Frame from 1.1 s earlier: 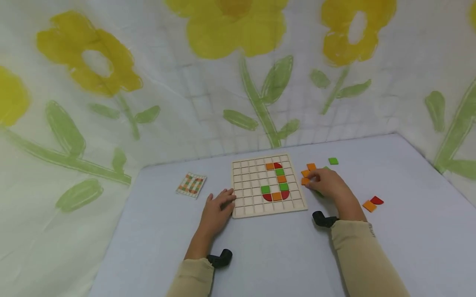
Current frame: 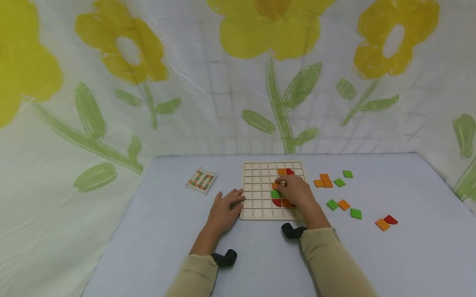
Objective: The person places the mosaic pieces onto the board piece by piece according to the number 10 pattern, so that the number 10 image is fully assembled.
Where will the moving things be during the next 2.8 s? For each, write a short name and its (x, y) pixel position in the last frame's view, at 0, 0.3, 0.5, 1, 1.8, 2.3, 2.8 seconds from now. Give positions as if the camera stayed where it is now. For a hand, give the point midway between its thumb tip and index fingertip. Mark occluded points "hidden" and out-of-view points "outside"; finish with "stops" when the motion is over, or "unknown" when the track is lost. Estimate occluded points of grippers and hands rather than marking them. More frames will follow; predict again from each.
right hand: (272, 185) (277, 184) (298, 176) (332, 179) (333, 186) stops

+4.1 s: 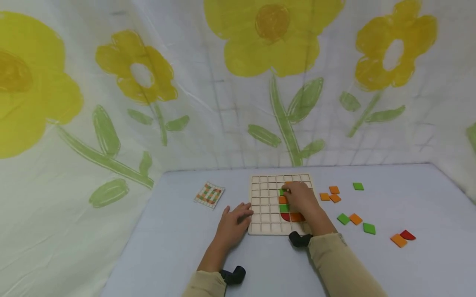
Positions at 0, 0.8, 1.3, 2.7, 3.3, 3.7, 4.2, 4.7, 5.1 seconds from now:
red quarter-circle tile: (408, 236) (408, 236) hidden (377, 209) (297, 185) (288, 179) (280, 184) stops
orange square tile: (399, 240) (399, 240) hidden (372, 223) (372, 223) (372, 223) (372, 223) (372, 223) hidden
right hand: (279, 191) (323, 193) unknown

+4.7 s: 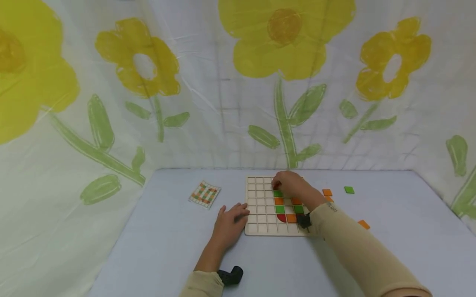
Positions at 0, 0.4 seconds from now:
right hand: (271, 187) (296, 178)

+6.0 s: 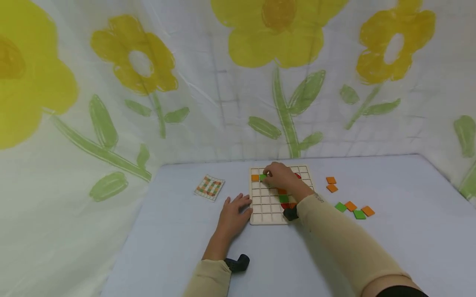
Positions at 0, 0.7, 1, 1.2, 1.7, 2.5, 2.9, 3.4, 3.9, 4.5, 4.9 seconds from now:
orange square tile: (331, 180) (331, 180) (330, 180) (330, 180) (328, 181) (322, 176) (268, 183) (263, 183) stops
green square tile: (341, 207) (341, 207) (341, 207) (341, 207) (341, 207) (341, 207) (341, 207) (341, 207) (341, 207) (341, 207) (336, 198)
right hand: (261, 177) (271, 170) (305, 169) (324, 171) (325, 180) (317, 176) (266, 183) (260, 184) (274, 180) (336, 198) (334, 199)

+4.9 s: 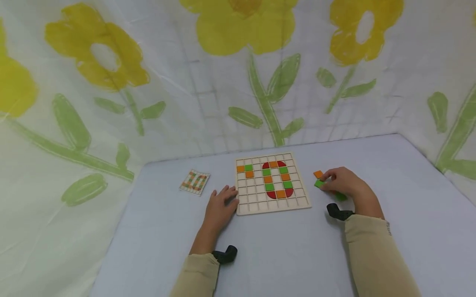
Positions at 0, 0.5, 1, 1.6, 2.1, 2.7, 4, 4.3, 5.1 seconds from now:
green square tile: (319, 184) (316, 184) (307, 177) (263, 176) (249, 181) stops
orange square tile: (318, 174) (318, 174) (318, 174) (318, 174) (318, 174) (318, 174) (317, 176) (315, 172) (291, 168)
right hand: (318, 185) (313, 186) (304, 179) (259, 179) (246, 182) (254, 178) (313, 169) (310, 170) (287, 170)

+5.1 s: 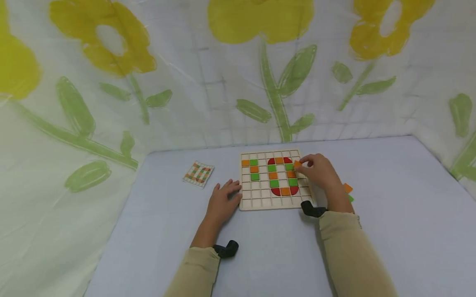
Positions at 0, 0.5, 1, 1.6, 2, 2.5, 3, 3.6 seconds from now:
orange square tile: (297, 166) (256, 185) stops
green square tile: (351, 199) (351, 199) (351, 199) (351, 199) (351, 199) (345, 194) (337, 191) (337, 185)
orange square tile: (348, 188) (348, 188) (348, 188) (348, 188) (336, 184) stops
right hand: (293, 167) (252, 184) (275, 175) (348, 186) (330, 190) (341, 197) (329, 190) (330, 186)

